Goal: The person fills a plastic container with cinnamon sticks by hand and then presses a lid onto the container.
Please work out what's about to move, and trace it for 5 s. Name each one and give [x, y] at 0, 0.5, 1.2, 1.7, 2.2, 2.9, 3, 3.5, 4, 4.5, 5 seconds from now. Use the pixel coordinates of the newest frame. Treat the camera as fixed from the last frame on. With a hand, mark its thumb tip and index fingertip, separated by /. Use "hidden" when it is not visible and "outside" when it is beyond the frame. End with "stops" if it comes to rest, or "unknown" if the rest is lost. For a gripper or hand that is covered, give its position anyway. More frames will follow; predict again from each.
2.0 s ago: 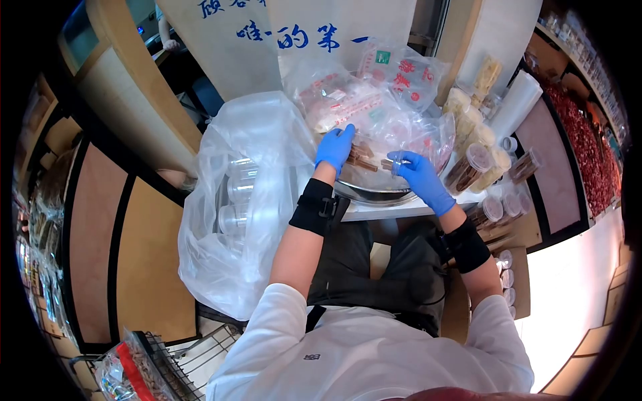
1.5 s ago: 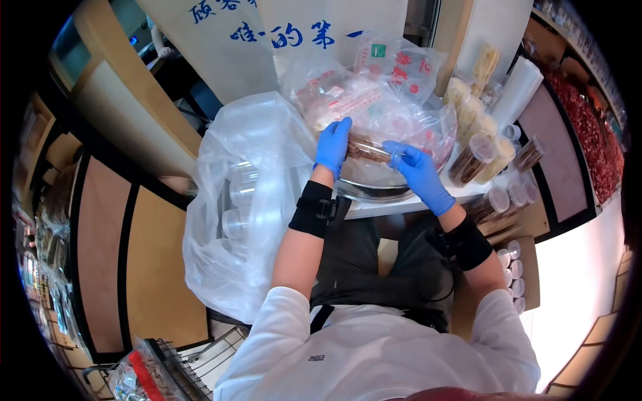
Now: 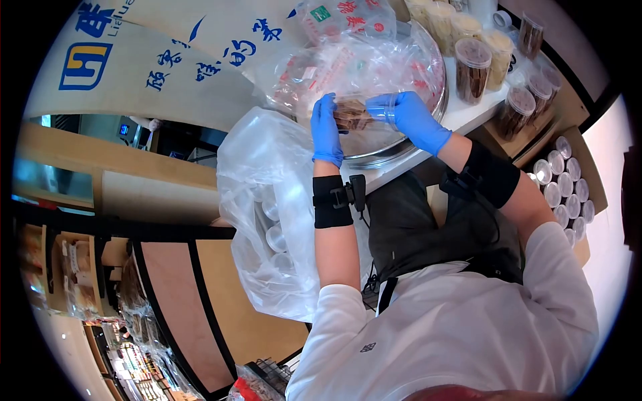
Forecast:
clear plastic jar with cinnamon sticks: [363, 110] [360, 114] [360, 113] [359, 112] [359, 114] [357, 117] [357, 117] [354, 118] [353, 118] [352, 120] [357, 113]
left hand: [327, 96]/[335, 93] [323, 98]/[331, 94] [327, 97]/[336, 94] [323, 98]/[333, 95] [324, 99]/[332, 94] [321, 99]/[329, 93] [321, 100]/[329, 93] [316, 103]/[322, 93] [317, 102]/[324, 93] stops
right hand: [371, 109]/[368, 105] [370, 117]/[368, 111] [373, 112]/[369, 106] [374, 112]/[369, 103] [377, 122]/[352, 104] [378, 126]/[358, 115] [379, 128]/[358, 117] [379, 126]/[356, 119] [379, 131]/[360, 119] [372, 134]/[361, 127] [381, 120]/[364, 110]

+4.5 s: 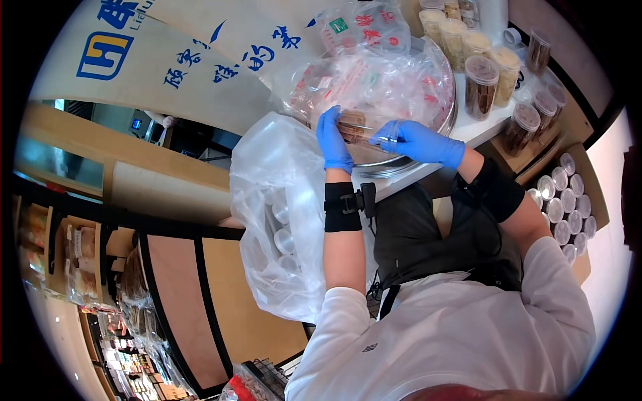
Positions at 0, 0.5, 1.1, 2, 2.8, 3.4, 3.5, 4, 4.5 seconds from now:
right hand: [384, 144]/[373, 137] [392, 131]/[377, 121] [396, 128]/[374, 115] [390, 130]/[374, 118] [398, 129]/[387, 124] [406, 131]/[387, 124] [406, 135]/[387, 125] [403, 123]/[378, 109] [412, 137]/[377, 117]

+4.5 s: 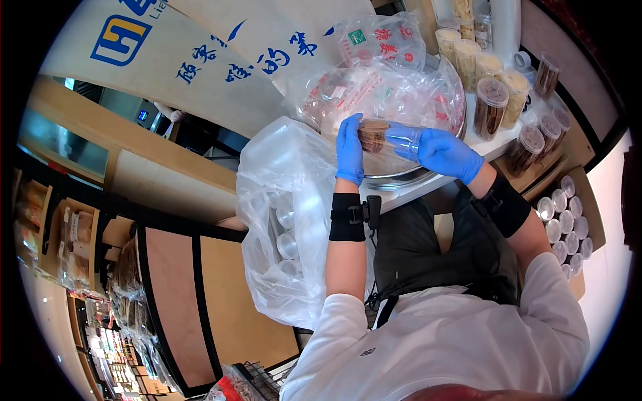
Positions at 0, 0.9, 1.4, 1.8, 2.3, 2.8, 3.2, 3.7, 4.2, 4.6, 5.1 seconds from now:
clear plastic jar with cinnamon sticks: [387, 137] [387, 138] [374, 128] [362, 120] [335, 116] stops
clear plastic bag with red print: [387, 98] [387, 98] [387, 98] [387, 98] [389, 108] [389, 110] [385, 108] [384, 114] [387, 107] [377, 89] [383, 86]
left hand: [355, 119]/[361, 112] [355, 119]/[362, 115] [340, 117]/[349, 113] [326, 119]/[339, 113] [305, 131]/[315, 117] [300, 132]/[309, 118] stops
right hand: [424, 152]/[392, 130] [419, 152]/[392, 130] [434, 118]/[416, 110] [414, 128]/[412, 125] [411, 151]/[410, 131] [400, 119]/[388, 119] [384, 119]/[384, 115] [378, 119]/[377, 116] [382, 103]/[374, 99] [385, 73]/[381, 78] [393, 34]/[377, 46]

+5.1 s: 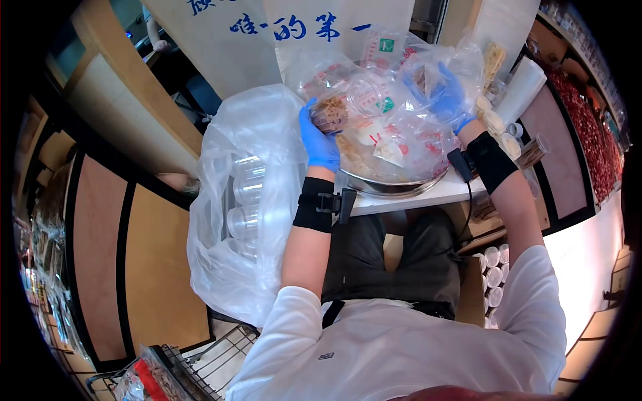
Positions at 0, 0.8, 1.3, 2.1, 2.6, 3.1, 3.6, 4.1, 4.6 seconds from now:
clear plastic jar with cinnamon sticks: [347, 105] [348, 105] [346, 107] [347, 107] [351, 114] [362, 112] [367, 120] [378, 132] [377, 132]
handful of cinnamon sticks: [421, 80] [412, 102] [408, 102] [401, 101] [398, 143] [423, 104] [401, 126] [394, 140] [398, 138]
clear plastic bag with red print: [423, 100] [420, 107] [410, 116] [403, 118] [383, 111] stops
left hand: [304, 107]/[314, 95] [305, 107]/[316, 95] [305, 106]/[317, 95] [304, 107]/[317, 96] [310, 104]/[324, 93] [323, 101]/[336, 96] [331, 101]/[340, 98] [346, 105]/[355, 101] [347, 109]/[357, 104]
right hand: [437, 62]/[416, 64] [418, 87]/[408, 90] [400, 129]/[405, 125] [398, 103]/[396, 99] [399, 149]/[389, 143] [416, 99]/[417, 95] [402, 107]/[389, 109] [416, 149]/[380, 124] [410, 149]/[379, 126]

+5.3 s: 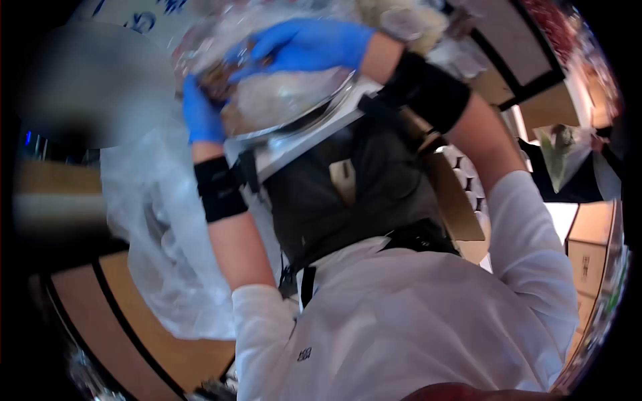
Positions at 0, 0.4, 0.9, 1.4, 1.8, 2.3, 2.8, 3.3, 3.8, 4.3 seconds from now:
handful of cinnamon sticks: [255, 56] [268, 37] [235, 53] [245, 56] [210, 73] [205, 82] [204, 72] [205, 72] [201, 78] hidden
right hand: [254, 43]/[237, 54] [267, 24]/[251, 34] [249, 46]/[230, 55] [265, 31]/[239, 50] [257, 32]/[222, 55] [253, 30]/[243, 51] [251, 18]/[222, 52] [253, 25]/[225, 53] [253, 28]/[229, 49] [251, 69]/[215, 65]

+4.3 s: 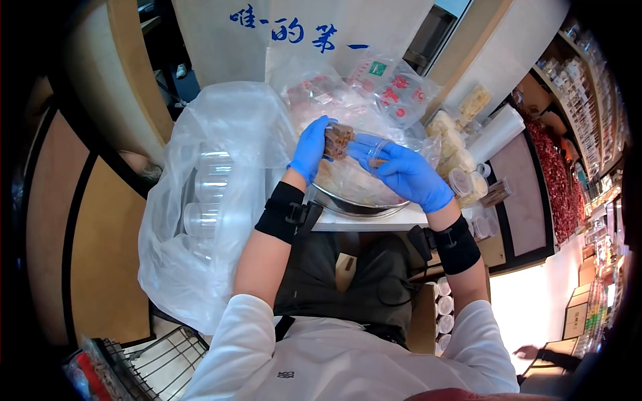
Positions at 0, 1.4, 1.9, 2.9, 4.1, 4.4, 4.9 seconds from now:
clear plastic jar with cinnamon sticks: [354, 146] [355, 158] [356, 159] [365, 161] [364, 158] [366, 151] [362, 152]
left hand: [325, 115]/[337, 121] [337, 123]/[337, 141] [341, 124]/[338, 142] [340, 127]/[341, 140] [341, 130]/[341, 143] [337, 128]/[347, 140] [329, 126]/[349, 138]
right hand: [388, 163]/[361, 137] [384, 155]/[380, 157] [382, 158]/[379, 150] [400, 167]/[380, 152] [389, 164]/[372, 153] [389, 154]/[369, 141] [387, 166]/[370, 151]

